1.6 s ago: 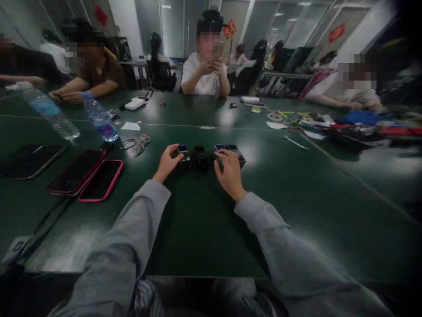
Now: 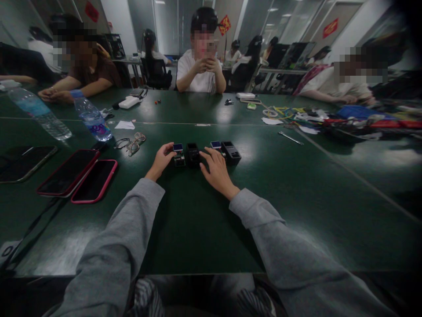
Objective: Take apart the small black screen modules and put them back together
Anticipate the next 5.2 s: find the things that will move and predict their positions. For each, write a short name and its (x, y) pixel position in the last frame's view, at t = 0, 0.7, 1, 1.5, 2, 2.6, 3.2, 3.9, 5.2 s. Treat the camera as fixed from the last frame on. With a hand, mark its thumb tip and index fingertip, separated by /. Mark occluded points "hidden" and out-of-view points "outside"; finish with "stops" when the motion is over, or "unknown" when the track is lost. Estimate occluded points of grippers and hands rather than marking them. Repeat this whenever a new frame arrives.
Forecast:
circuit board with small screen: (217, 148) (212, 149) (208, 148) stops
black module case: (231, 151) (231, 151) (231, 151) (226, 151) (224, 150) (227, 148) (228, 150) (228, 150) (385, 216)
right hand: (203, 164)/(200, 153) (205, 164)/(202, 156) (203, 165)/(198, 155) (225, 156)/(230, 146) (221, 159)/(228, 146) (227, 152)/(231, 147) (230, 150)/(237, 147) (227, 150)/(235, 146) (301, 181)/(322, 163)

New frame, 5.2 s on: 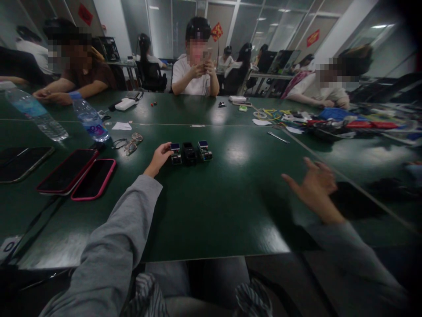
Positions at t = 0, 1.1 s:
right hand: (285, 175)/(302, 158) (211, 152)/(212, 151)

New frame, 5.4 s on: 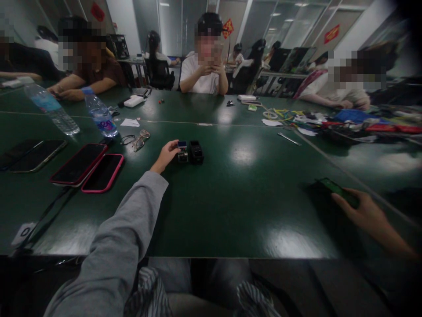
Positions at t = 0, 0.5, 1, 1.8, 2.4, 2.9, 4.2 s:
black module case: (196, 151) (196, 151) (198, 153) (203, 155) (208, 153) (208, 153) (368, 210)
circuit board with small screen: (338, 190) (173, 182) stops
black module case: (335, 195) (173, 184) stops
right hand: (323, 192)/(330, 187) (207, 167)/(202, 157) (200, 164)/(199, 158) (205, 163)/(205, 151) (207, 158)/(212, 148) (218, 152)/(215, 151) (299, 177)/(316, 161)

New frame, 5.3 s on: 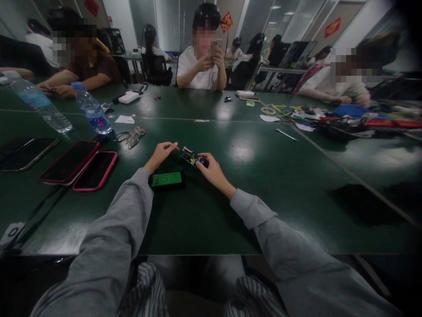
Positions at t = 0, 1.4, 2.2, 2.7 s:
right hand: (197, 163)/(198, 155) (199, 160)/(198, 157) (201, 155)/(201, 155) (203, 155)/(203, 153)

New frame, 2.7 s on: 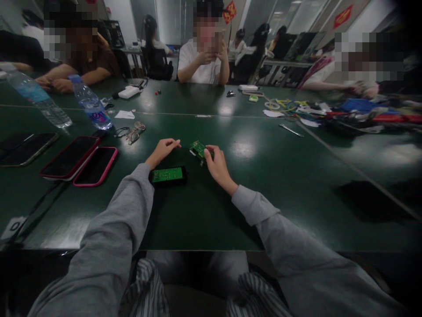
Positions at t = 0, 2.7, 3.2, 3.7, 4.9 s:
black module case: (369, 200) (369, 200) hidden hidden (192, 153)

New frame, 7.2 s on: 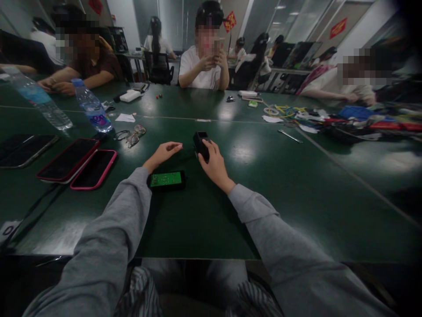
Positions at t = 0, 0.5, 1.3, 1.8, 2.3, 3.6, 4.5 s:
circuit board with small screen: hidden (200, 148) (203, 147) (212, 145) stops
black module case: (202, 145) (218, 145) (221, 147) stops
circuit board with small screen: (166, 179) (166, 179) (166, 179) (167, 179) (187, 155) hidden hidden
black module case: (167, 181) (167, 181) (167, 181) (168, 181) (187, 158) (195, 147) (192, 143)
left hand: (182, 146)/(183, 145) (182, 146)/(183, 145) (182, 146)/(183, 145) (179, 142)/(181, 142) (171, 136)/(175, 137) (180, 145)/(180, 141) (175, 140)/(178, 141)
right hand: (201, 154)/(203, 140) (216, 152)/(219, 140) (202, 157)/(199, 145) (175, 184)/(174, 161) (190, 167)/(192, 152) (198, 156)/(191, 147) (190, 155)/(191, 140)

